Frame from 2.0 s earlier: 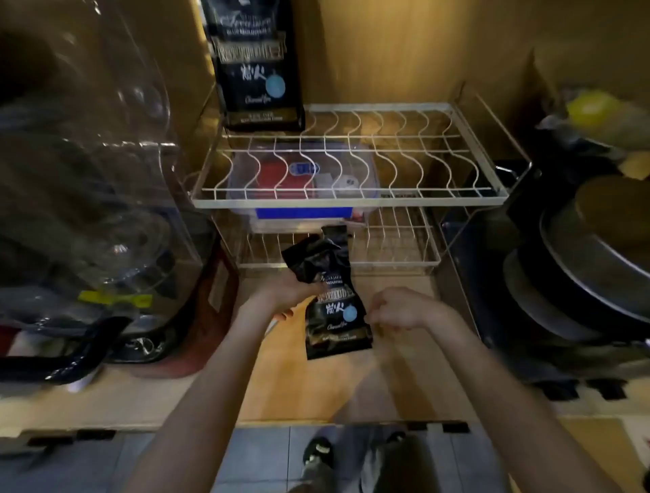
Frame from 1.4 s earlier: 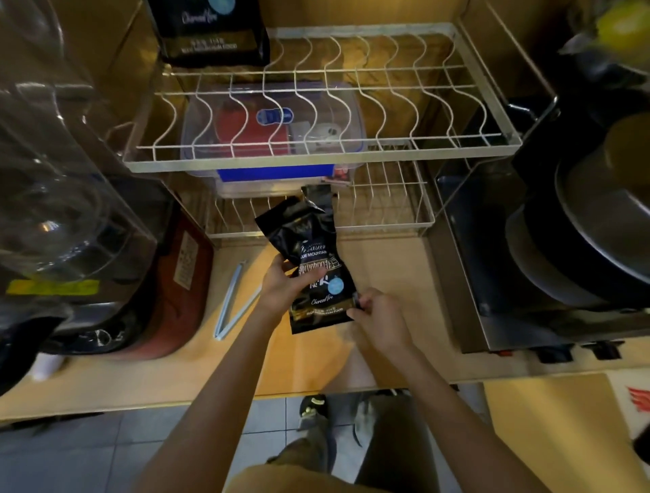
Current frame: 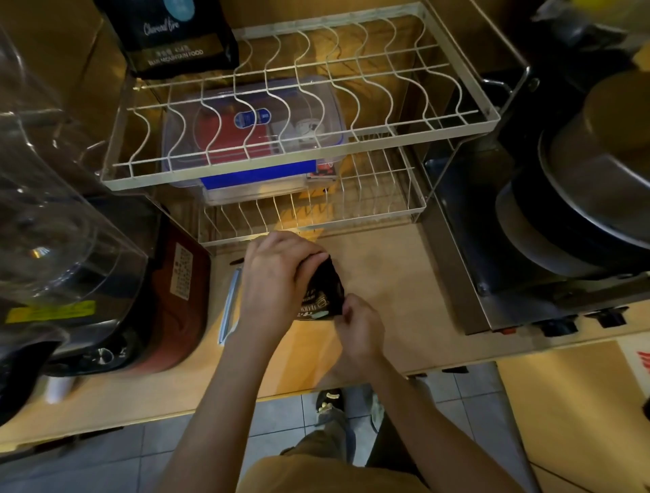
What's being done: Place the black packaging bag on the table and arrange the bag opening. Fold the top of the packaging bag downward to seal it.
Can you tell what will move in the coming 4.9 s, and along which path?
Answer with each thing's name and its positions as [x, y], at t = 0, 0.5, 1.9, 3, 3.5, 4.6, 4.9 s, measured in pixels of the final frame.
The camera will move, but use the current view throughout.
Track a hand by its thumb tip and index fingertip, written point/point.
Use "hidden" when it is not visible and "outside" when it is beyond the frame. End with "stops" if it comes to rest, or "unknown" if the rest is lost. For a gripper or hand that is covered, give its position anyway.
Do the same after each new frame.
opened black coffee bag: [318, 289] [319, 296] [313, 283] [312, 290] [314, 276] [337, 291] [346, 295]
left hand: [324, 251]/[324, 251] [317, 264]/[320, 258] [288, 267]/[269, 236] [296, 338]/[284, 334] [295, 332]/[288, 320] [306, 332]/[303, 322] [294, 321]/[297, 312]
right hand: [342, 318]/[342, 316] [352, 328]/[347, 321] [321, 311]/[321, 259] [328, 310]/[317, 266] [310, 314]/[291, 316] [299, 271]/[297, 271] [314, 272]/[304, 261]

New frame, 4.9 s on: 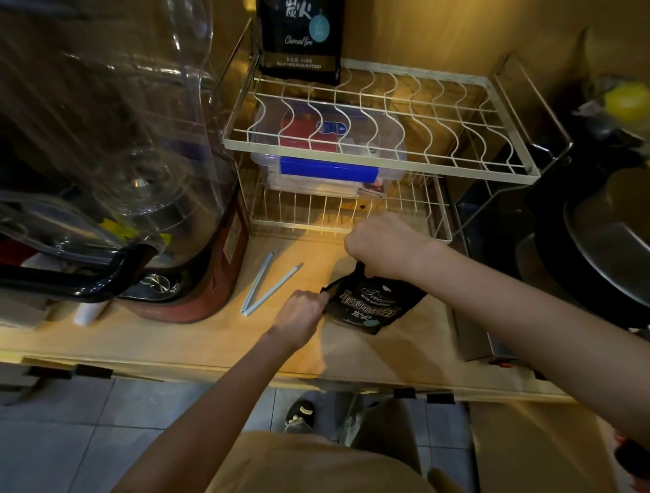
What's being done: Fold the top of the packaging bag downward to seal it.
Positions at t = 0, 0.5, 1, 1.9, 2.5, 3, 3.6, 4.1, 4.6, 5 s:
opened black coffee bag: [376, 292] [382, 292] [392, 302] [387, 298] [375, 287] [375, 284] [368, 290] [362, 279] stops
left hand: [317, 308]/[321, 301] [318, 318]/[325, 306] [311, 357]/[329, 335] [362, 295]/[355, 267] [355, 286]/[354, 279] [367, 298]/[357, 264] [350, 291]/[353, 274] [341, 271]/[341, 277] [356, 266]/[347, 248] [341, 247]/[345, 236]
right hand: [362, 259]/[355, 249] [357, 260]/[361, 246] [350, 252]/[346, 245] [372, 255]/[368, 252] [383, 242]/[377, 238] [350, 255]/[354, 250] [354, 255]/[347, 250] [387, 272]/[383, 250] [381, 271]/[383, 225] [383, 283]/[378, 275]

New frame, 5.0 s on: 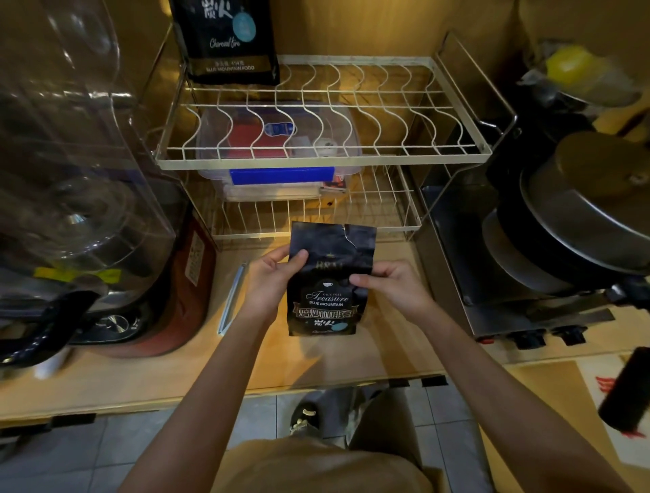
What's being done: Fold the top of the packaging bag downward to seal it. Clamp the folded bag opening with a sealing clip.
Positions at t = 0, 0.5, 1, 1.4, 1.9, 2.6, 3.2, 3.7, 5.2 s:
opened black coffee bag: [328, 282] [326, 286] [324, 300] [325, 303] [317, 297] [317, 295] [317, 298] [318, 300] [324, 302]
light blue sealing clip: [232, 300] [232, 300] [232, 300] [232, 300] [238, 288] [246, 274] [308, 269] [321, 275] [335, 269]
left hand: [306, 253]/[309, 241] [309, 260]/[312, 249] [314, 274]/[311, 261] [308, 277]/[307, 268] [290, 270]/[294, 257] [240, 303]/[240, 303] [282, 275]/[287, 245] [296, 275]/[302, 248] [348, 270]/[345, 258]
right hand: [355, 282]/[349, 275] [358, 259]/[362, 249] [354, 274]/[354, 259] [351, 276]/[351, 268] [342, 269]/[343, 265] [344, 269]/[344, 264] [346, 271]/[344, 266] [347, 277]/[344, 260] [359, 276]/[362, 261]

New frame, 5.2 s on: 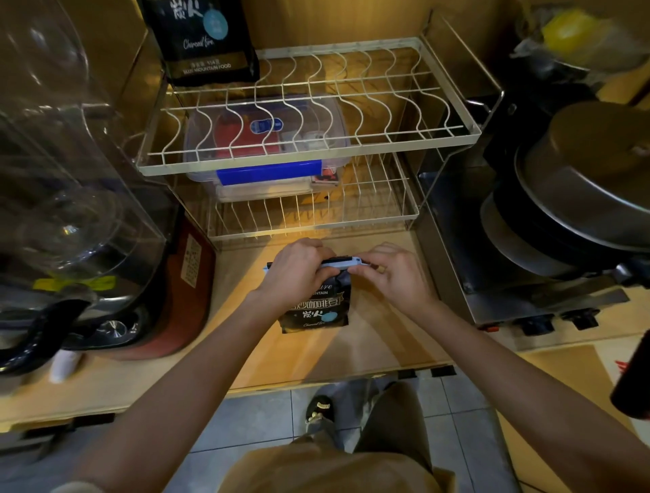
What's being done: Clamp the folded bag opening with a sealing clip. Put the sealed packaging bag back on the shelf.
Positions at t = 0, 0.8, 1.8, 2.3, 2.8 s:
opened black coffee bag: [318, 298] [312, 298] [309, 125] outside outside
light blue sealing clip: [323, 264] [315, 270] [309, 17] outside outside
left hand: [339, 264]/[338, 252] [295, 332]/[277, 270] [286, 210]/[276, 156] outside [284, 46]/outside
right hand: [353, 269]/[355, 254] [332, 327]/[333, 292] [345, 189]/[342, 130] outside [318, 33]/outside

